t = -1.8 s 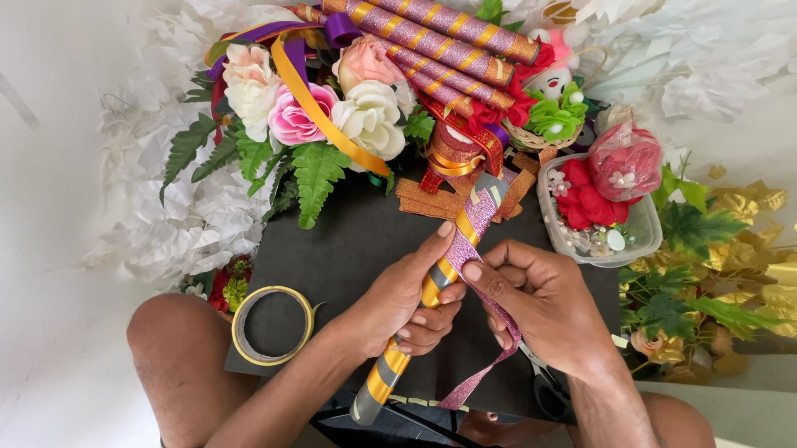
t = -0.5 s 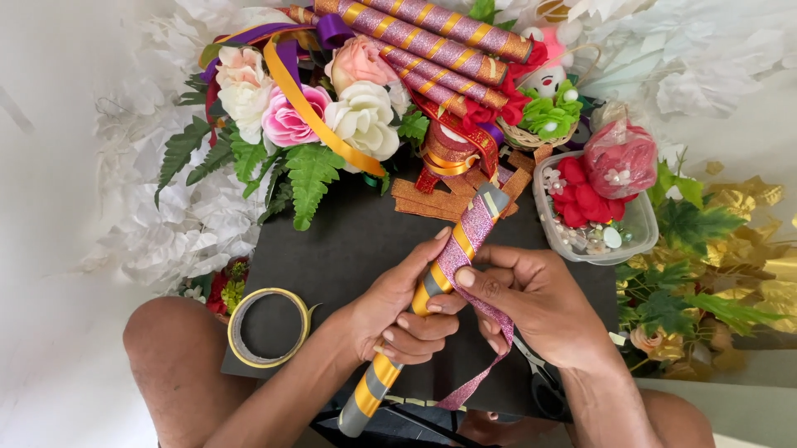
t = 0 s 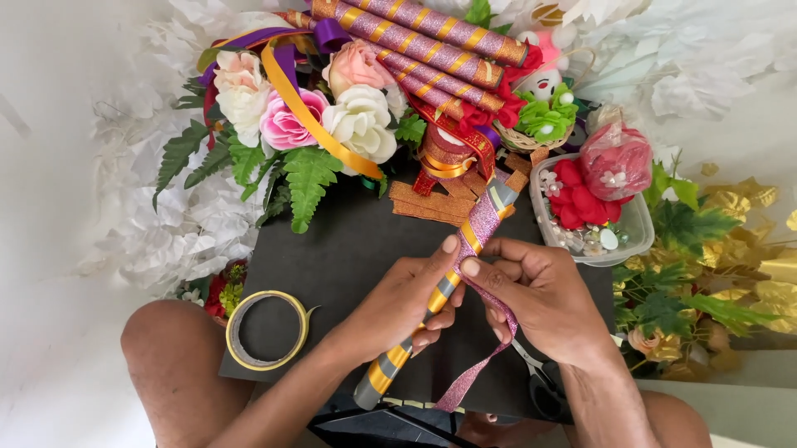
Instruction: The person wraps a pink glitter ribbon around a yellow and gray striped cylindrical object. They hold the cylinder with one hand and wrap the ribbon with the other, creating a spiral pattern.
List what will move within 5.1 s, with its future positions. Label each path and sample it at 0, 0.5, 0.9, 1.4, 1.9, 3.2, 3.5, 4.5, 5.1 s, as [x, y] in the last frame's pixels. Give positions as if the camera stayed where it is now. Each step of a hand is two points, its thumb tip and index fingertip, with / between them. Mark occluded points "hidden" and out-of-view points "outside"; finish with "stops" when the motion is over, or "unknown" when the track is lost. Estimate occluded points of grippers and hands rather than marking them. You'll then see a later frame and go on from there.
pink glitter ribbon: [486, 296] [478, 296] [477, 297] [476, 296] [474, 296] [482, 290] [479, 291] [471, 292] [470, 294]
left hand: [455, 237]/[451, 306] [447, 228]/[438, 294] [441, 223]/[434, 294] [441, 223]/[435, 295] [443, 226]/[434, 298] [457, 235]/[450, 306] [457, 236]/[439, 302] [446, 225]/[432, 296] [441, 225]/[432, 301]
right hand: [467, 269]/[457, 267] [463, 268]/[463, 286] [462, 272]/[459, 296] [463, 270]/[460, 291] [462, 273]/[464, 293] [465, 268]/[454, 267] [462, 265]/[453, 272] [462, 271]/[469, 296] [459, 272]/[467, 296]

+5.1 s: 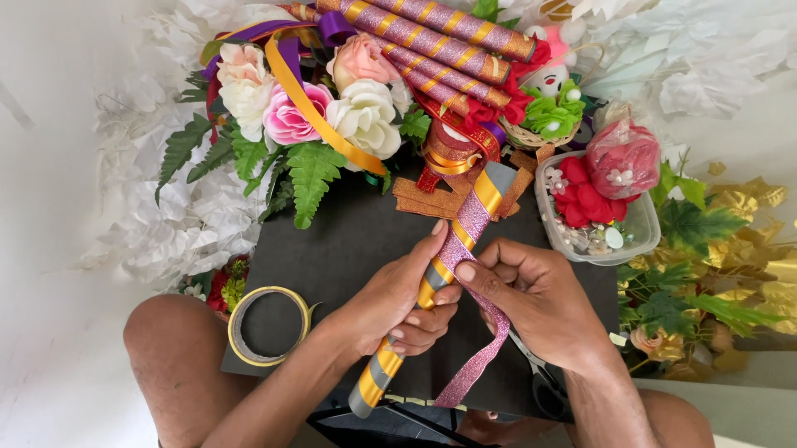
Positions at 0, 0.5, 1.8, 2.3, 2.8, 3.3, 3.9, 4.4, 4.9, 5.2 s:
yellow and gray striped tube: [430, 286] [431, 288] [450, 275] [449, 272] [436, 270] [436, 272] [436, 275] [435, 278] [448, 272] [456, 265]
left hand: [445, 221]/[435, 298] [442, 218]/[432, 303] [458, 233]/[459, 300] [457, 231]/[441, 297] [447, 219]/[432, 290] [449, 219]/[433, 293] [449, 226]/[434, 300] [446, 228]/[430, 300] [453, 225]/[456, 304] [459, 231]/[450, 296]
right hand: [463, 269]/[471, 293] [463, 271]/[467, 291] [467, 257]/[462, 264] [465, 264]/[462, 275] [466, 268]/[468, 289] [465, 265]/[468, 288] [464, 270]/[465, 288] [462, 272]/[444, 254] [468, 266]/[451, 260] [467, 261]/[458, 262]

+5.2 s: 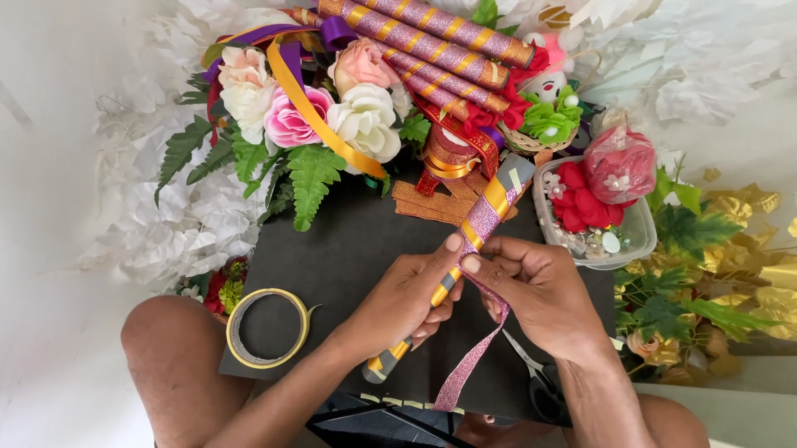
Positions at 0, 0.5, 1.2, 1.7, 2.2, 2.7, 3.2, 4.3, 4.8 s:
yellow and gray striped tube: [456, 269] [456, 269] [441, 266] [438, 267] [436, 271] [437, 275] [447, 272] [447, 255] [445, 258]
pink glitter ribbon: [474, 281] [473, 283] [461, 276] [458, 276] [459, 281] [460, 286] [466, 282] [456, 262] [452, 262]
left hand: [459, 235]/[449, 300] [459, 241]/[456, 302] [447, 224]/[436, 291] [446, 224]/[435, 291] [432, 218]/[435, 300] [432, 220]/[435, 307] [448, 227]/[454, 308] [444, 223]/[433, 292] [443, 222]/[433, 295]
right hand: [467, 264]/[458, 266] [466, 267]/[459, 262] [464, 269]/[462, 293] [464, 267]/[463, 282] [463, 270]/[461, 280] [460, 275]/[443, 259] [465, 271]/[451, 265] [464, 266]/[465, 289] [464, 266]/[459, 287]

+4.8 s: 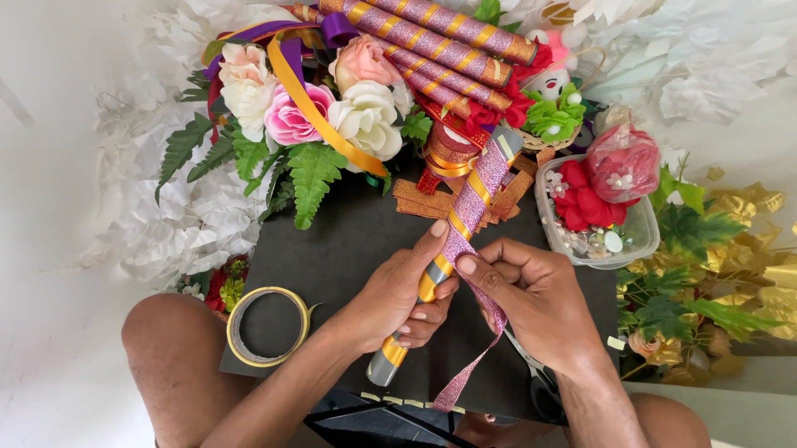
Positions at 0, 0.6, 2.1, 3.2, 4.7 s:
pink glitter ribbon: [453, 260] [451, 262] [469, 268] [455, 254] [455, 264]
left hand: [445, 220]/[434, 294] [439, 219]/[433, 297] [460, 236]/[456, 300] [446, 217]/[431, 291] [440, 223]/[434, 302]
right hand: [465, 264]/[461, 285] [463, 269]/[457, 283] [468, 260]/[461, 265] [467, 262]/[470, 286] [461, 269]/[448, 260]

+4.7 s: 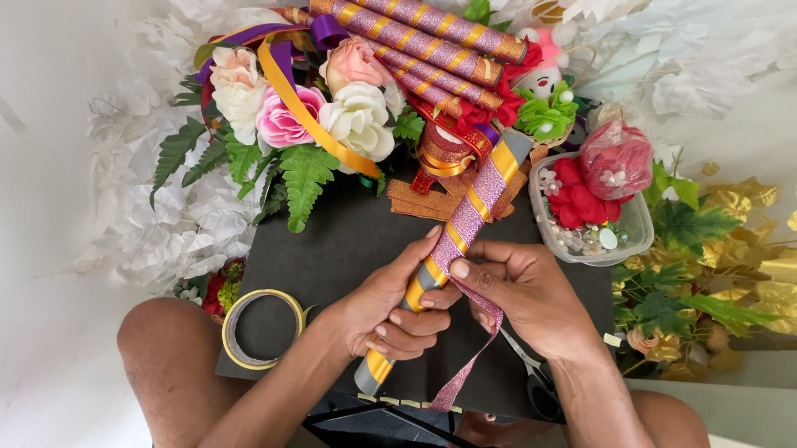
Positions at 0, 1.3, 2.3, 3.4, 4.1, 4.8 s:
yellow and gray striped tube: [442, 259] [443, 237] [445, 246] [445, 255] [458, 238] [448, 232]
pink glitter ribbon: [448, 264] [449, 252] [447, 255] [446, 261] [458, 246] [449, 246]
left hand: [433, 224]/[428, 302] [433, 218]/[435, 290] [432, 218]/[433, 297] [418, 219]/[432, 306] [448, 234]/[445, 298] [434, 217]/[437, 289]
right hand: [455, 269]/[442, 260] [462, 264]/[461, 277] [456, 264]/[457, 282] [453, 269]/[446, 267] [458, 260]/[453, 255] [461, 260]/[458, 272]

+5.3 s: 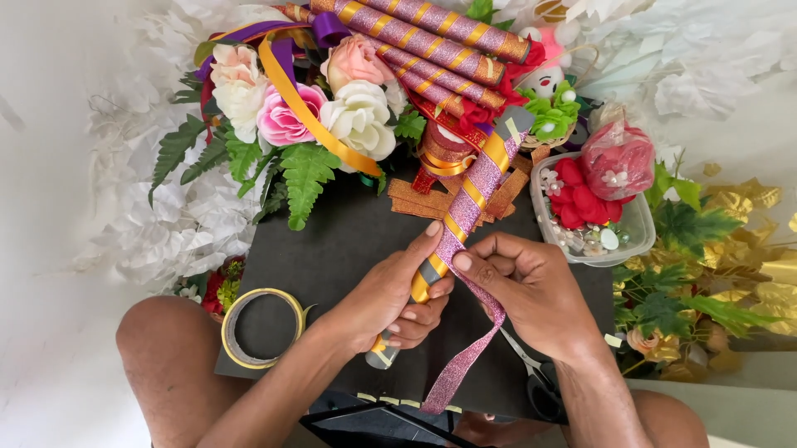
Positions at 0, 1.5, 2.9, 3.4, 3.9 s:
yellow and gray striped tube: [450, 238] [465, 231] [450, 228] [452, 231] [452, 236]
left hand: [434, 219]/[437, 292] [449, 230]/[450, 299] [431, 215]/[437, 290] [430, 216]/[437, 294] [421, 216]/[427, 301]
right hand: [456, 260]/[454, 272] [458, 253]/[452, 258] [457, 260]/[459, 275] [455, 264]/[458, 271] [454, 270]/[438, 259]

